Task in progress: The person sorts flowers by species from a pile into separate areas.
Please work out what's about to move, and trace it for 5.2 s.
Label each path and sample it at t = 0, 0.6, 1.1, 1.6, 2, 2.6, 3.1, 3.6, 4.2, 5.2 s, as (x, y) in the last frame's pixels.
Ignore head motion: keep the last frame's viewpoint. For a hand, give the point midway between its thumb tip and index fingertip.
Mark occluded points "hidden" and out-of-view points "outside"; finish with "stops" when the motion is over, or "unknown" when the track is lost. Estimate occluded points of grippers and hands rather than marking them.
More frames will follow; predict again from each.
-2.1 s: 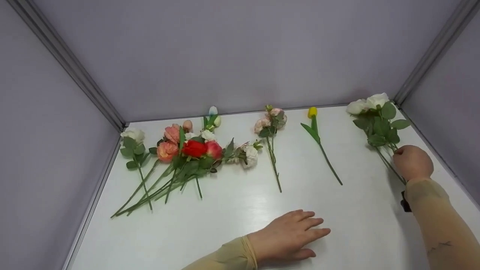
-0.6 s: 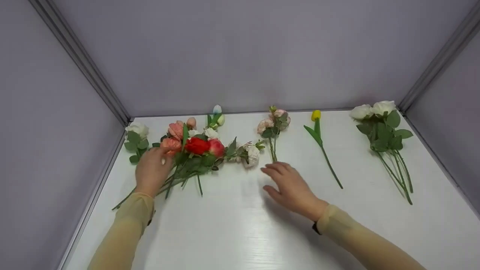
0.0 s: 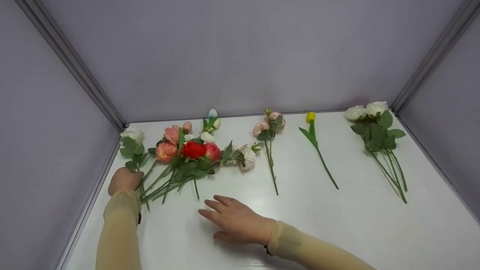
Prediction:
white rose with leafy stem: (137, 161) (135, 161) (135, 162) (135, 149) (190, 131) (249, 141) (253, 143) (258, 143) (321, 131) (361, 145)
left hand: (142, 175) (140, 176) (140, 173) (142, 154) (199, 137) (254, 159) (257, 163) (263, 162) (300, 203) (307, 221)
right hand: (208, 222) (216, 222) (216, 222) (219, 213) (232, 185) (254, 194) (256, 196) (261, 192) (332, 171) (382, 180)

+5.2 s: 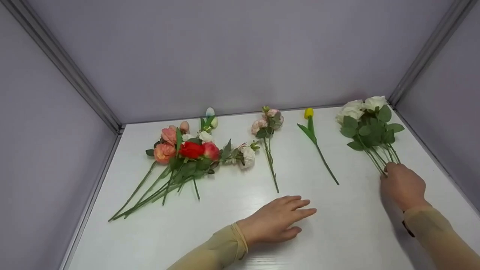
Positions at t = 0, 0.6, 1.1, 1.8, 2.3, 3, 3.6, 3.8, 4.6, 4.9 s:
coral pink peony stem: (155, 164) (155, 164) (155, 164) (155, 163) (150, 162) (150, 133) (237, 136) (248, 143) (255, 149) (254, 148)
left hand: (308, 217) (295, 204) (220, 159) (146, 176) (143, 175) (154, 151) (242, 153) (253, 158) (258, 159) (257, 157)
right hand: (382, 174) (362, 165) (294, 174) (210, 225) (202, 215) (234, 194) (250, 187) (255, 189) (260, 196) (261, 192)

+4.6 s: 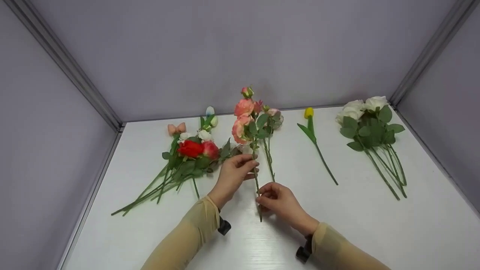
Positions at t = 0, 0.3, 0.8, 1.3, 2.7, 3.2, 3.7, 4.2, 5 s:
coral pink peony stem: (253, 149) (253, 147) (274, 131) stops
peach pink tulip: (171, 157) (171, 157) (171, 157) (171, 157) (171, 157) (169, 158) (168, 158) (142, 139) (221, 138)
left hand: (257, 158) (256, 156) (265, 180) (271, 194) (173, 154) (167, 166) (166, 165) (147, 149) (228, 149)
right hand: (258, 195) (259, 192) (284, 166) (286, 165) (242, 185) (207, 218) (210, 219) (215, 214) (244, 180)

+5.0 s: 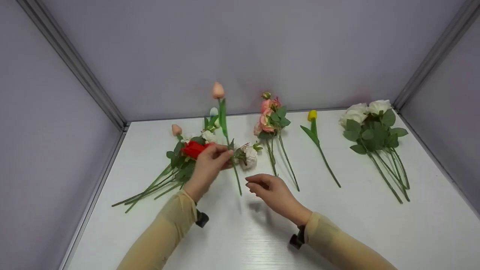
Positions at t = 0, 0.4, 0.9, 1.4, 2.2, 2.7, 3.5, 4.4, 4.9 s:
peach pink tulip: (227, 139) (259, 153) (261, 162) (266, 163) (331, 144) (330, 148) stops
left hand: (232, 150) (261, 159) (262, 161) (267, 164) (311, 206) (308, 213) (301, 208) (174, 165) (170, 178)
right hand: (247, 181) (265, 196) (266, 206) (271, 199) (330, 162) (331, 163) (332, 160) (247, 177) (209, 216)

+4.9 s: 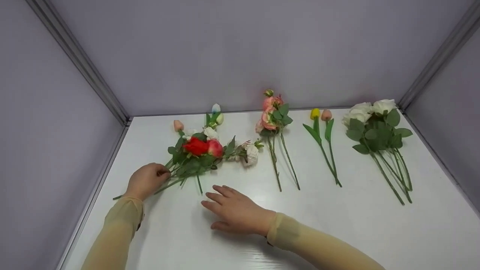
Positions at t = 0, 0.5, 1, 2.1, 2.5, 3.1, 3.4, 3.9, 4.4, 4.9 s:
red rose with leafy stem: (175, 165) (170, 161) (200, 148) (263, 149) (260, 150) (266, 154) (291, 146) (372, 136) (379, 143) (371, 150)
left hand: (171, 174) (169, 163) (200, 151) (263, 153) (263, 157) (270, 159) (287, 168) (325, 219) (336, 223) (332, 223)
right hand: (208, 212) (219, 207) (232, 192) (268, 195) (268, 198) (273, 196) (302, 185) (383, 167) (388, 170) (389, 173)

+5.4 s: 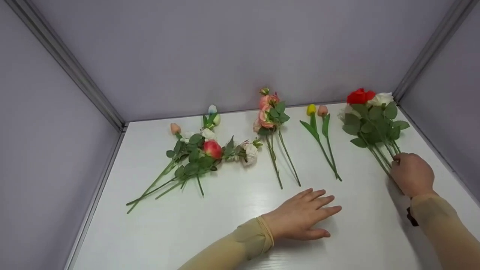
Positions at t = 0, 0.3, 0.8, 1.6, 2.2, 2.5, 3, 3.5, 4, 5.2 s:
white peony stem with bud: (179, 154) (179, 154) (179, 154) (179, 154) (178, 155) (172, 152) (155, 143) (177, 125) (249, 128) (261, 137)
left hand: (335, 219) (335, 220) (325, 206) (196, 153) (166, 170) (160, 167) (143, 159) (180, 141) (250, 149) (265, 158)
right hand: (391, 161) (391, 163) (385, 153) (265, 172) (214, 212) (218, 212) (224, 207) (232, 194) (251, 191) (266, 201)

